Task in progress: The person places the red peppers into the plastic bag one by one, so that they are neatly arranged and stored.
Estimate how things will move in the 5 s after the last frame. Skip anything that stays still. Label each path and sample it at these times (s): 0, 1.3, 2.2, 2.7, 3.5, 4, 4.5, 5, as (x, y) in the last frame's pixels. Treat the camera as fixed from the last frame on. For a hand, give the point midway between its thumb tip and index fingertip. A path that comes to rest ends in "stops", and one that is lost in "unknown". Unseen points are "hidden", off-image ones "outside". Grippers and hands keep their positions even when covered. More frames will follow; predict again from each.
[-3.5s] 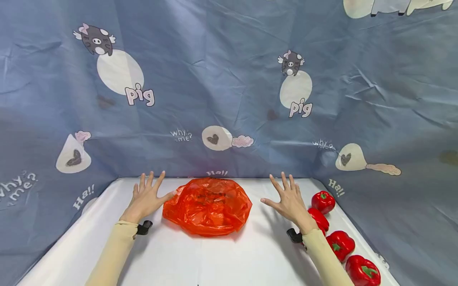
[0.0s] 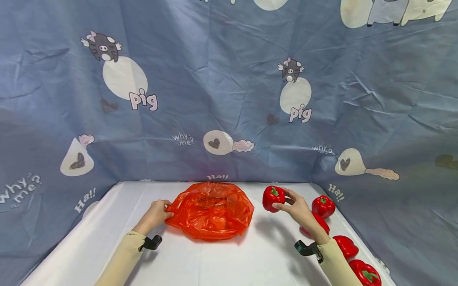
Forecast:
red bell pepper: (274, 199) (206, 195) (197, 203) stops
right hand: (272, 195) (203, 193) (194, 200) (198, 195) (214, 201) (228, 213) (254, 218) (282, 218)

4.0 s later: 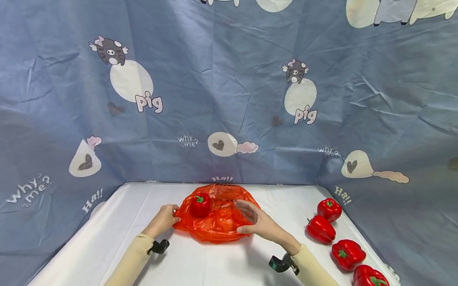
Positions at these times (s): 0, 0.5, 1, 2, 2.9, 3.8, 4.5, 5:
red bell pepper: (320, 230) (320, 230) (320, 230) (320, 230) (319, 230) (318, 230) (319, 228) (313, 219)
right hand: (232, 215) (258, 221) (286, 221) (317, 218) (314, 222) (317, 228) (317, 226) (311, 217)

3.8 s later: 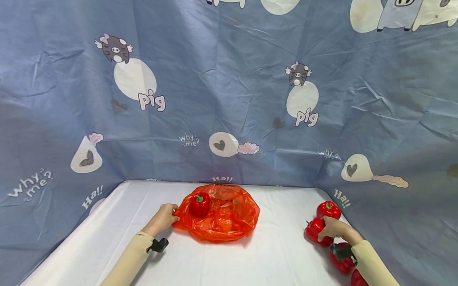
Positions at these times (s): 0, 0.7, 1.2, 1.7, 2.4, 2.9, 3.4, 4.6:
red bell pepper: (318, 232) (318, 230) (312, 221) (304, 204) (273, 196) (246, 197) (225, 192) (221, 197)
right hand: (316, 230) (316, 228) (310, 219) (301, 205) (268, 196) (241, 198) (221, 193) (217, 201)

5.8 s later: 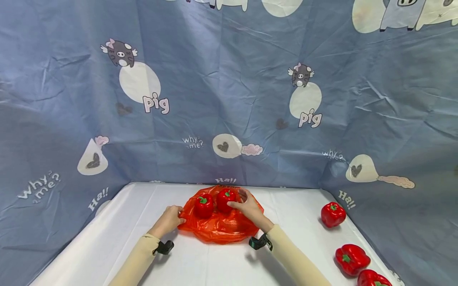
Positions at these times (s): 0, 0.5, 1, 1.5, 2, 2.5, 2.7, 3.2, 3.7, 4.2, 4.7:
red bell pepper: (352, 260) (352, 260) (352, 260) (352, 260) (352, 260) (352, 260) (352, 260) (350, 259) (347, 258) (344, 248) (332, 236)
right hand: (230, 195) (237, 205) (252, 226) (280, 238) (313, 237) (339, 239) (341, 244) unknown

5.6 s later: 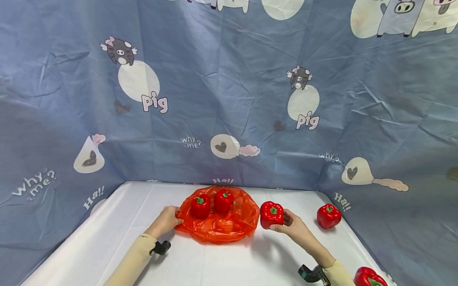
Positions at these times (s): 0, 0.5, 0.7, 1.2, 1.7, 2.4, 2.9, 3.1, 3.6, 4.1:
red bell pepper: (272, 215) (243, 210) (232, 210) (218, 209) (205, 216) stops
right hand: (268, 218) (239, 212) (230, 212) (216, 212) (205, 219) (205, 219) (210, 214) (216, 213) (239, 217) (259, 236)

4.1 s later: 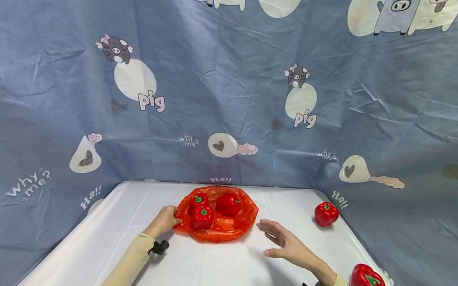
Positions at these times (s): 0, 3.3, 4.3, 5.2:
red bell pepper: (367, 276) (361, 272) (329, 234) (278, 217)
right hand: (257, 235) (355, 269) (323, 231) (271, 216)

